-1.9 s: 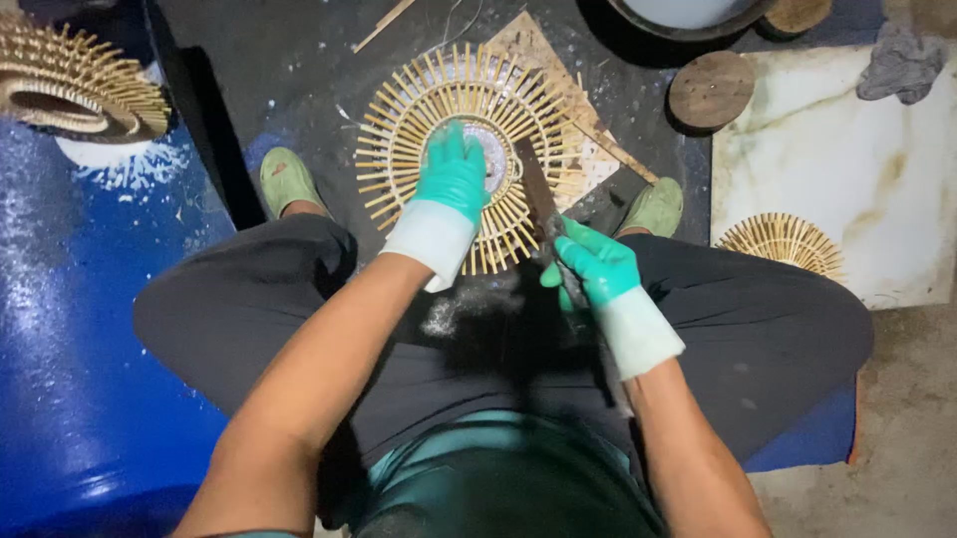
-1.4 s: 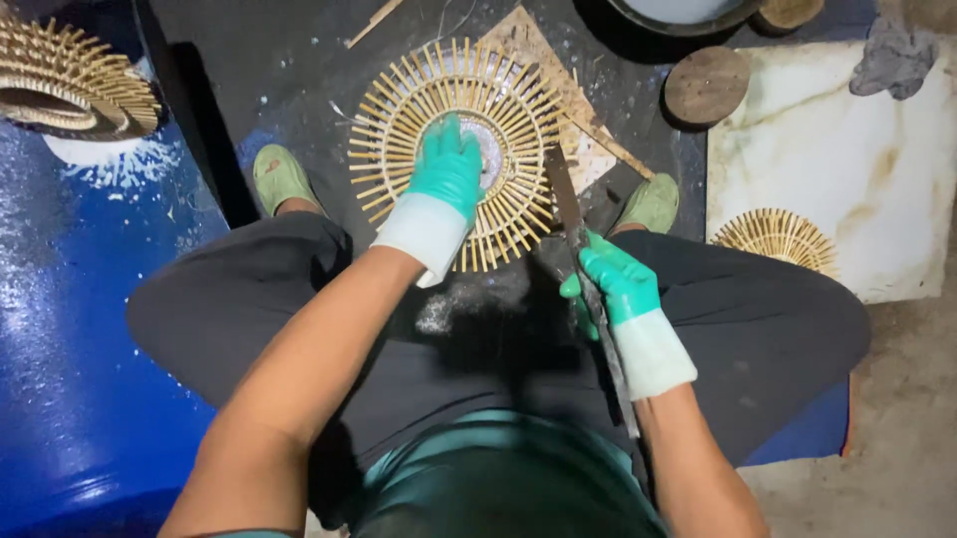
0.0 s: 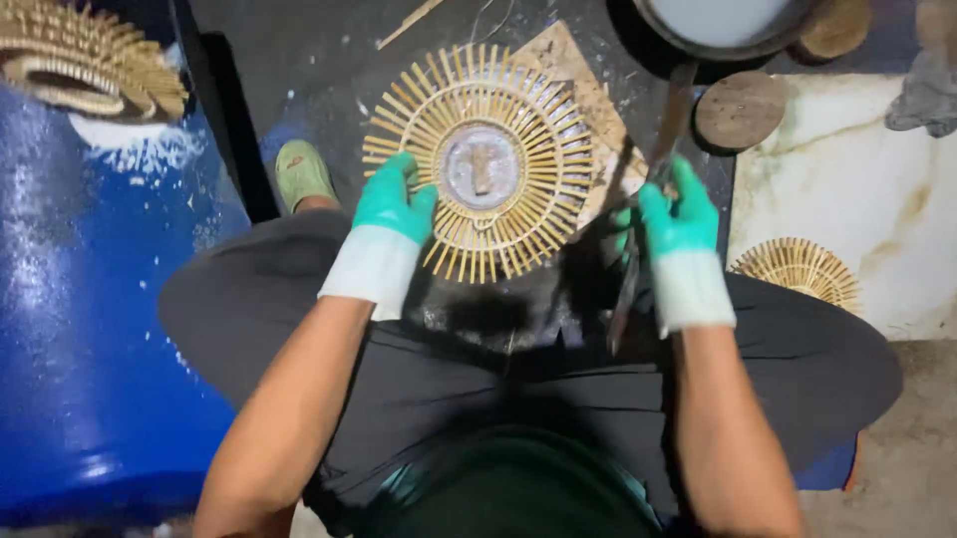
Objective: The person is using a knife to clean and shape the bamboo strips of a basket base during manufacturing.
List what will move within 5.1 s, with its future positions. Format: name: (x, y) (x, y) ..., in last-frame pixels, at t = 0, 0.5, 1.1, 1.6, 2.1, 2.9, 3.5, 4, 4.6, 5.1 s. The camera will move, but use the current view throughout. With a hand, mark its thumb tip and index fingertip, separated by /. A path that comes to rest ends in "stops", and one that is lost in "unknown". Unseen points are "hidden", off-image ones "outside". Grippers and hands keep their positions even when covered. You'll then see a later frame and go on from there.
round spoked bamboo basket base: (478, 163) (486, 160) (467, 172) (469, 148) (462, 156) (464, 145) (437, 101) (474, 162) (459, 172) (460, 156)
long dark metal knife: (652, 202) (544, 236) stops
left hand: (427, 190)/(414, 158) (412, 163)/(414, 144) (436, 158)/(433, 136) (405, 149)/(415, 133) (430, 141)/(423, 131) (419, 273)/(434, 187) (336, 168)/(314, 106) (404, 182)/(397, 165) (486, 215)/(485, 120) (468, 189)/(464, 138)
right hand: (645, 195)/(667, 162) (632, 146)/(640, 144) (476, 138)/(503, 152) (559, 38)/(569, 82) (476, 116)/(508, 130) (617, 86)/(640, 87) (624, 68)/(631, 24) (538, 145)/(544, 140) (576, 127)/(620, 111) (658, 90)/(693, 78)

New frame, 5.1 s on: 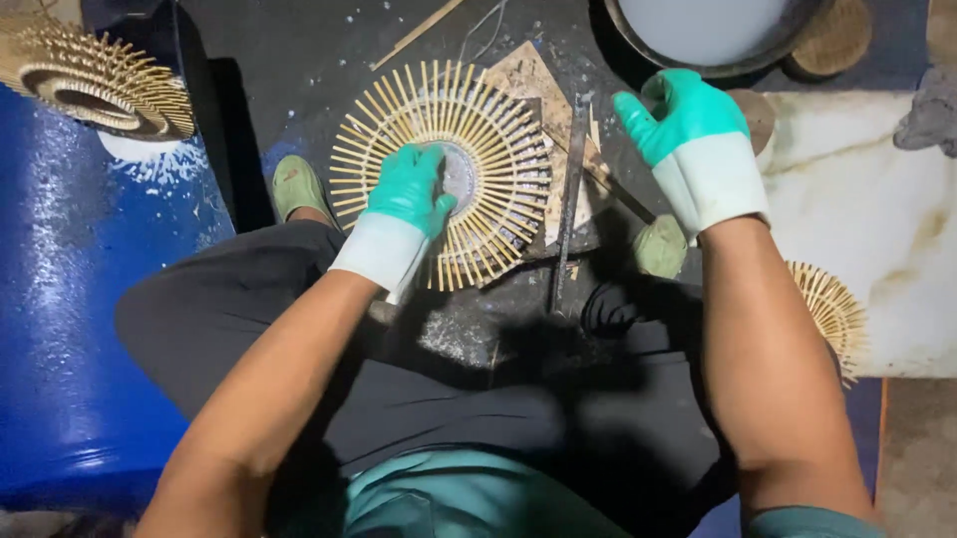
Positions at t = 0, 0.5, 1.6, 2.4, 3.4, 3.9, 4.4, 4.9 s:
round spoked bamboo basket base: (441, 175) (448, 192) (472, 189) (460, 177) (449, 190) (438, 184) stops
long dark metal knife: (570, 205) (570, 205) (570, 205) hidden (655, 177) (572, 324) (560, 328) (564, 329)
grey disc with wooden handle: (449, 178) (459, 195) (469, 195) (465, 183) (451, 192) (439, 185) (439, 192) (441, 193)
left hand: (450, 207)/(445, 158) (438, 219)/(449, 188) (368, 198)/(369, 189) (479, 227)/(472, 157) (480, 226)/(465, 154) (478, 226)/(471, 148) (468, 234)/(474, 161) (465, 237)/(479, 169)
right hand: (622, 104)/(656, 94) (620, 101)/(649, 93) (559, 158)/(570, 175) (575, 225)/(578, 213) (668, 148)/(626, 165) (570, 285)/(561, 263) (551, 294)/(534, 278) (563, 290)/(551, 271)

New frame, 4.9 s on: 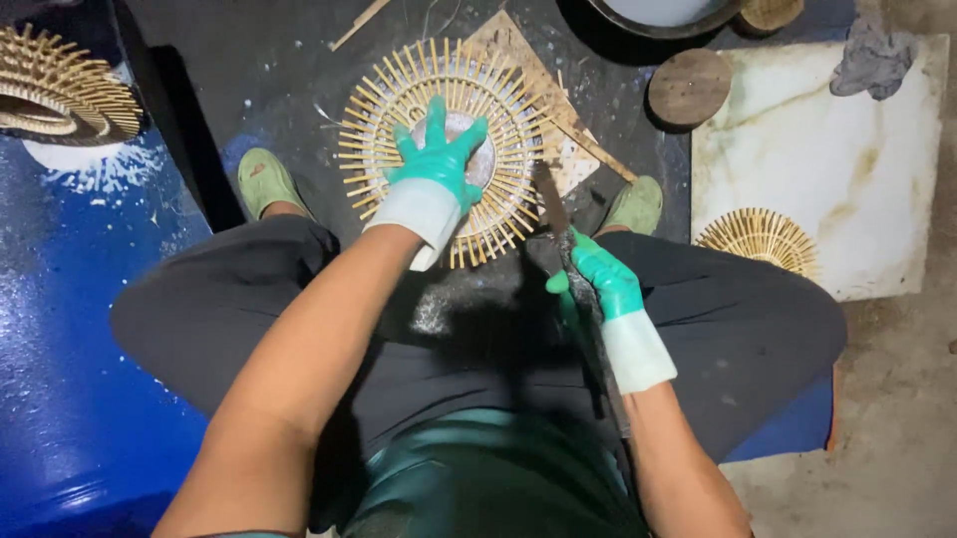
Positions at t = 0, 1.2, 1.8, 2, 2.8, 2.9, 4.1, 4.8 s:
long dark metal knife: (580, 291) (613, 273) (706, 222) (624, 279) (594, 282) (668, 279) (635, 273) (640, 271)
left hand: (475, 201)/(488, 128) (459, 194)/(489, 138) (475, 196)/(476, 119) (479, 198)/(468, 108) (450, 209)/(492, 150) (454, 196)/(485, 158) (476, 200)/(470, 123) (477, 208)/(476, 127)
right hand: (580, 253)/(565, 234) (625, 226)/(628, 195) (695, 194)/(672, 162) (632, 220)/(644, 178) (594, 248)/(585, 220) (682, 243)/(645, 230) (549, 229)/(546, 210) (550, 230)/(548, 214)

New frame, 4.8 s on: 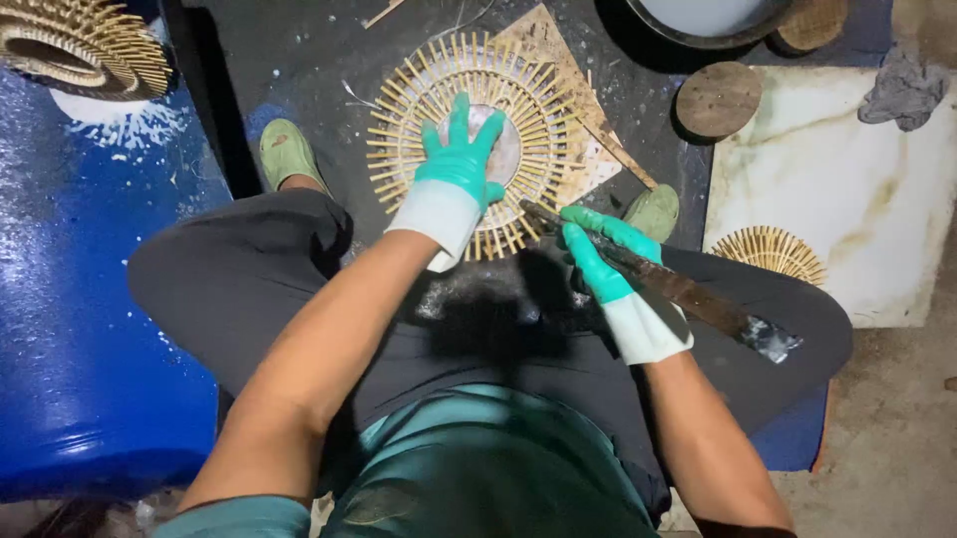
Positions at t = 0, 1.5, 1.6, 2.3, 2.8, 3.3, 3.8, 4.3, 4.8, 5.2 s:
round spoked bamboo basket base: (473, 145) (464, 146) (463, 145) (471, 142) (478, 150) (481, 145) (452, 146) (464, 151) (468, 154) (466, 146)
long dark metal knife: (655, 278) (638, 299) (615, 287) (623, 257) (686, 243) (652, 183) (713, 191) (700, 235) (698, 208) (607, 285)
grey disc with wooden handle: (478, 149) (470, 150) (469, 151) (477, 149) (477, 156) (484, 154) (460, 156) (469, 157) (472, 154) (474, 148)
left hand: (496, 201)/(503, 119) (483, 192)/(499, 119) (479, 198)/(502, 123) (498, 192)/(498, 122) (430, 157)/(410, 106) (387, 155)/(354, 123) (478, 203)/(462, 118) (458, 203)/(491, 135) (482, 194)/(486, 127) (492, 197)/(493, 122)
right hand: (570, 230)/(569, 213) (633, 227)/(662, 176) (605, 244)/(605, 204) (620, 212)/(595, 186) (697, 213)/(688, 177) (640, 163)/(639, 161) (613, 172)/(602, 161) (613, 204)/(604, 188) (652, 194)/(659, 158) (596, 240)/(580, 226)

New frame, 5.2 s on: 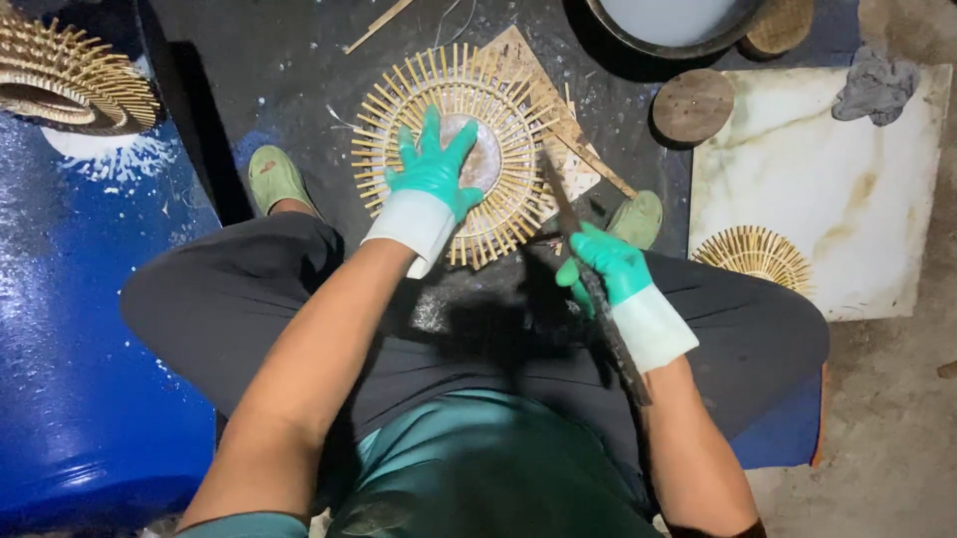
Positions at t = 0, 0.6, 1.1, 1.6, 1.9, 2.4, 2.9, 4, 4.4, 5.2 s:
round spoked bamboo basket base: (452, 155) (475, 161) (455, 159) (454, 163) (453, 164) (456, 165) (451, 164) (463, 163) (479, 150) (540, 145)
long dark metal knife: (592, 281) (767, 219) (648, 254) (641, 256) (644, 259) (637, 259) (643, 253) (549, 207) (558, 171) (620, 180)
grey disc with wooden handle: (459, 157) (478, 166) (461, 163) (458, 165) (459, 167) (461, 168) (459, 170) (472, 169) (501, 161) (533, 142)
left hand: (479, 203)/(477, 132) (374, 173)/(357, 174) (477, 199)/(441, 133) (470, 203)/(463, 136) (473, 209)/(471, 141) (467, 209)/(476, 144) (473, 204)/(468, 142) (359, 141)/(375, 155) (372, 120)/(435, 133) (518, 132)/(524, 111)
right hand: (579, 237)/(564, 226) (714, 199)/(700, 170) (570, 220)/(560, 200) (567, 228)/(557, 206) (569, 227)/(559, 205) (562, 232)/(552, 211) (569, 225)/(560, 203) (521, 162)/(532, 163) (528, 147)/(536, 155) (603, 133)/(575, 120)

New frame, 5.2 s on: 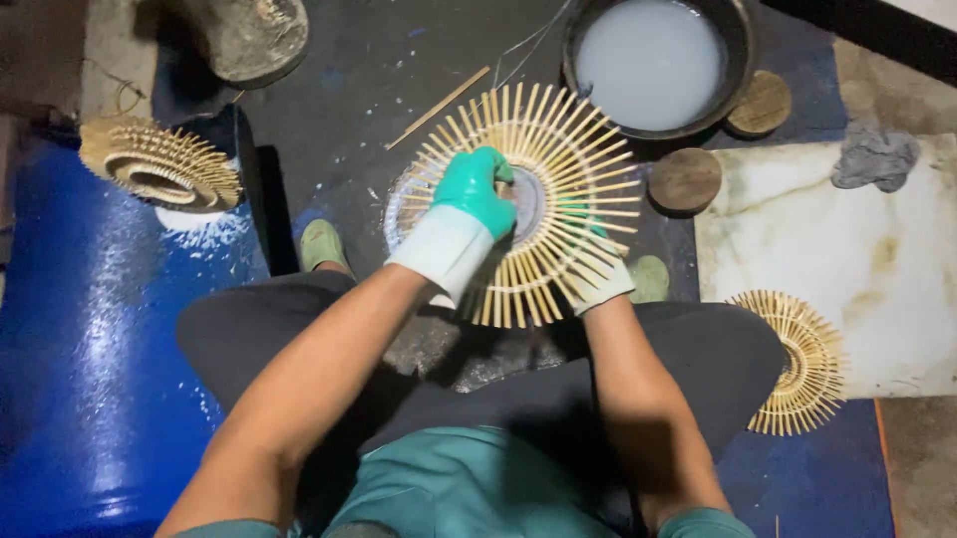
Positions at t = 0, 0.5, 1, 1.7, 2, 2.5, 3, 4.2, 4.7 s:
round spoked bamboo basket base: (523, 205) (444, 210) (436, 201) (440, 195) stops
long dark metal knife: (599, 230) (635, 234) (577, 297) (567, 291) stops
grey disc with wooden handle: (517, 203) (451, 213) (444, 205) (450, 201) stops
left hand: (500, 194)/(503, 178) (462, 216)/(453, 192) (456, 230)/(460, 181) (452, 225)/(465, 179) (467, 230)/(473, 186) (462, 228)/(472, 177) (474, 227)/(476, 176) (472, 221)/(474, 168) (468, 226)/(464, 158)
right hand: (582, 192)/(556, 184) (659, 189)/(623, 198) (569, 250)/(567, 234) (565, 257)/(554, 257) (568, 259)/(556, 256) (568, 259)/(559, 261) (573, 254)/(564, 253) (577, 255)/(567, 252) (567, 258)/(564, 250)

